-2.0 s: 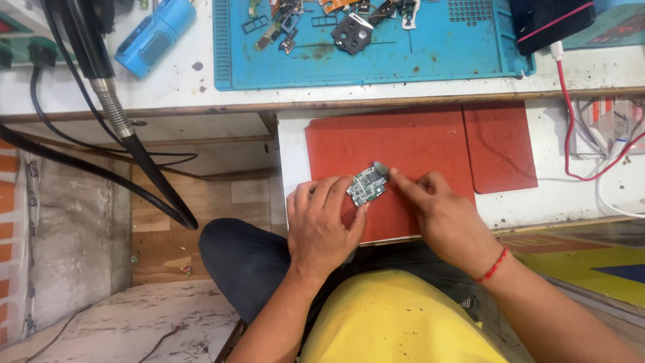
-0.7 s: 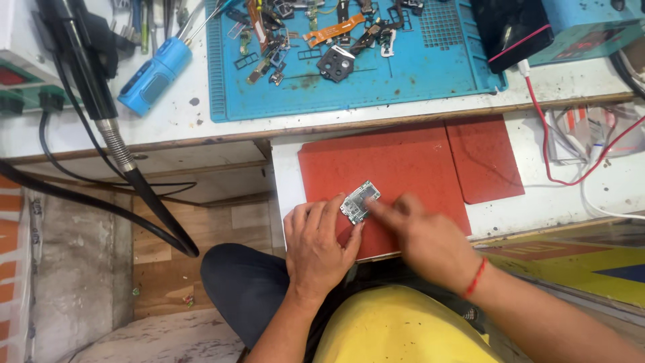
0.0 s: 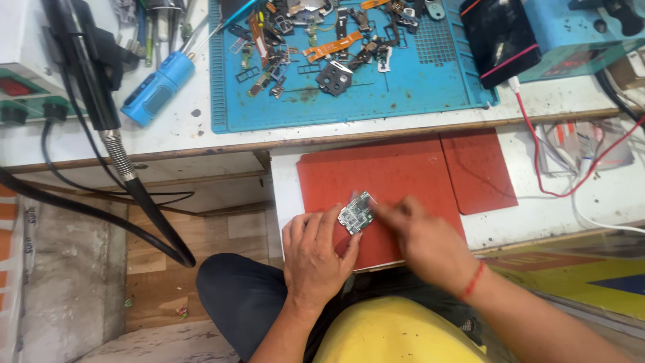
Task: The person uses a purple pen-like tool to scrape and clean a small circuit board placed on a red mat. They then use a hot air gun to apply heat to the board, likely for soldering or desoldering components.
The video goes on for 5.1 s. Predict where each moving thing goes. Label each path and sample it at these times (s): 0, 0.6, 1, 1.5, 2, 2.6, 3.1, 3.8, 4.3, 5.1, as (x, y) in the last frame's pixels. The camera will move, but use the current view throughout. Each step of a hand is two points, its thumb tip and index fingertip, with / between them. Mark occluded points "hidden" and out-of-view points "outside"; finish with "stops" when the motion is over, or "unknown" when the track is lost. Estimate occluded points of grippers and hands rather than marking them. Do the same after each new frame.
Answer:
purple toothbrush: (369, 204) (372, 195) (355, 203) (369, 193) (363, 200) (357, 227) (357, 228) (359, 229) (372, 221) (371, 201)
left hand: (356, 238)/(338, 207) (347, 232)/(336, 207) (346, 236)/(333, 202) (353, 229)/(339, 200) (352, 236)/(340, 201) (350, 233)/(336, 193) (357, 239)/(341, 200) (357, 241)/(340, 201) stops
right hand: (402, 235)/(371, 201) (408, 232)/(376, 197) (396, 238)/(362, 200) (408, 238)/(377, 205) (399, 233)/(369, 201) (393, 246)/(357, 211) (393, 248)/(365, 216) (400, 249)/(368, 214) (406, 248)/(373, 209) (407, 242)/(375, 206)

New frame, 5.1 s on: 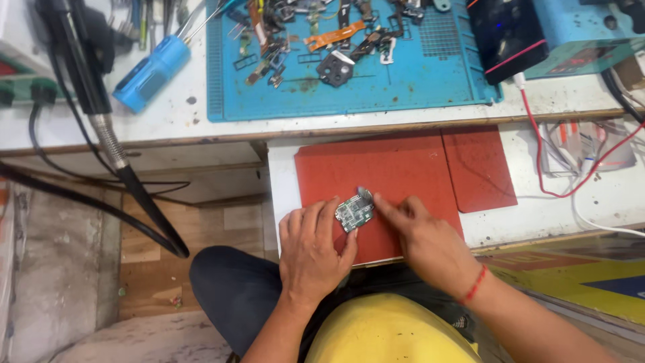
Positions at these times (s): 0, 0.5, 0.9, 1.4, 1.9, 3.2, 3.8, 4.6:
purple toothbrush: (371, 198) (372, 217) (371, 196) (370, 205) (369, 201) (372, 200) (361, 230) (367, 210)
left hand: (355, 236)/(338, 202) (356, 235)/(340, 203) (357, 236)/(340, 203) (357, 239)/(341, 204) (358, 238)/(342, 204) (357, 246)/(336, 219) (357, 241)/(338, 212) (353, 238)/(336, 210)
right hand: (406, 240)/(374, 203) (408, 244)/(375, 206) (408, 240)/(374, 209) (409, 244)/(375, 210) (406, 235)/(372, 205) (405, 245)/(375, 209) (400, 247)/(369, 217) (401, 242)/(368, 211)

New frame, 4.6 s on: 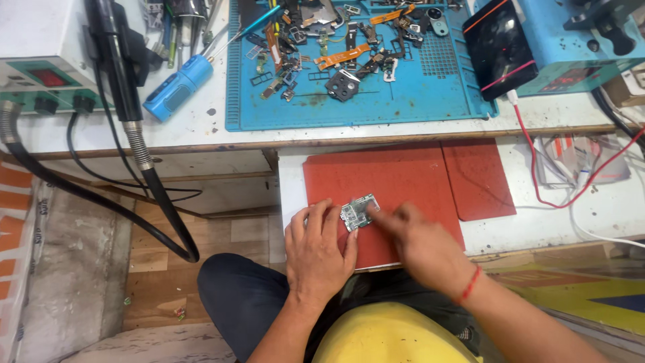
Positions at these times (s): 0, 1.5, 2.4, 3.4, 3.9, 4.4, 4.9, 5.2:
purple toothbrush: (367, 209) (372, 197) (369, 219) (377, 195) (373, 218) (380, 202) (376, 201) (369, 227)
right hand: (399, 241)/(368, 210) (402, 236)/(375, 202) (404, 242)/(369, 210) (410, 238)/(382, 206) (406, 244)/(370, 212) (416, 244)/(382, 212) (412, 239)/(381, 205) (412, 242)/(377, 209)

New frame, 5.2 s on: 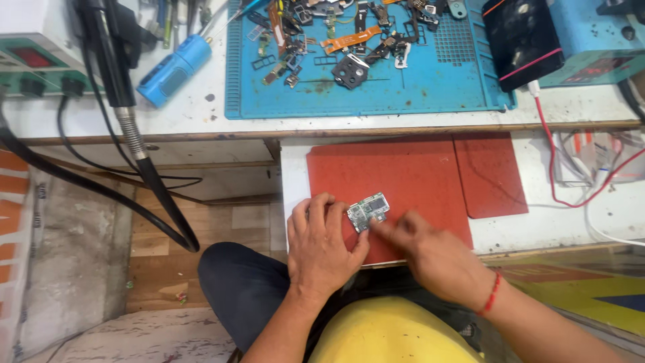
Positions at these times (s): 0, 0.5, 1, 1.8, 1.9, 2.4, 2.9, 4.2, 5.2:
purple toothbrush: (370, 224) (363, 226) (363, 225) (366, 223) (385, 195) (390, 194) (379, 196) (370, 219) (367, 214)
left hand: (361, 233)/(340, 206) (361, 231)/(339, 203) (364, 237)/(341, 191) (363, 230)/(346, 201) (362, 228)/(346, 199) (358, 227)/(343, 198) (356, 227)/(341, 193) stops
right hand: (414, 241)/(378, 206) (405, 239)/(372, 210) (407, 246)/(365, 209) (409, 240)/(374, 209) (419, 233)/(389, 203) (417, 235)/(392, 200) (408, 237)/(384, 201) (405, 239)/(377, 208) (404, 232)/(378, 205)

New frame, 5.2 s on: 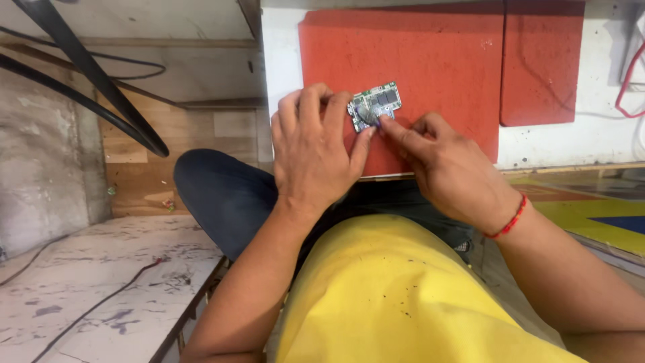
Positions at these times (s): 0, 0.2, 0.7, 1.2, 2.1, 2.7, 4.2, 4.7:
small green circuit board: (374, 106) (373, 105) (375, 108) (380, 107) (380, 109) (367, 109) (377, 108) (358, 91)
purple toothbrush: (378, 120) (385, 106) (379, 121) (393, 126) (405, 130) (351, 161) (363, 154) (326, 127)
left hand: (365, 127)/(344, 94) (364, 135)/(344, 98) (365, 134)/(345, 97) (368, 131)/(344, 88) (369, 139)/(357, 118) (350, 157)/(354, 143) (341, 168)/(353, 146) (320, 153)/(322, 132)
right hand: (420, 144)/(392, 110) (417, 139)/(392, 102) (423, 146)/(390, 109) (425, 146)/(384, 104) (407, 141)/(403, 94) (379, 141)/(377, 84) (401, 109)/(396, 78) (375, 117)/(376, 78)

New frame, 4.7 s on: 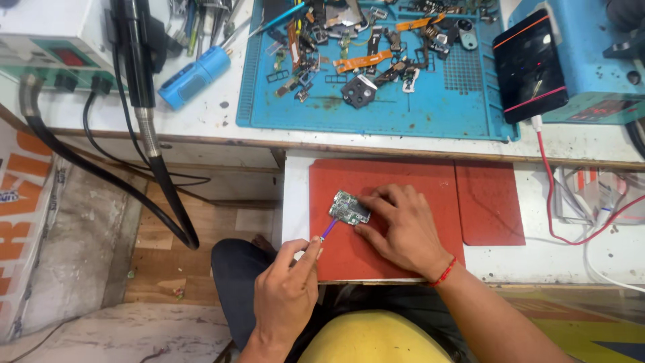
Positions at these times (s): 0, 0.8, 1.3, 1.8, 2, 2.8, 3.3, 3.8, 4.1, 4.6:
small green circuit board: (350, 209) (343, 216) (345, 222) (350, 215) (341, 210) (346, 214) stops
purple toothbrush: (322, 237) (326, 232) (327, 245) (302, 227) (321, 233) (309, 222) (325, 231) (328, 239) (315, 231) (315, 228)
left hand: (316, 257)/(318, 241) (318, 248)/(320, 236) (314, 250)/(320, 234) (297, 246)/(301, 230) (310, 251)/(315, 237) (304, 245)/(309, 229) (313, 246)/(318, 232) stops

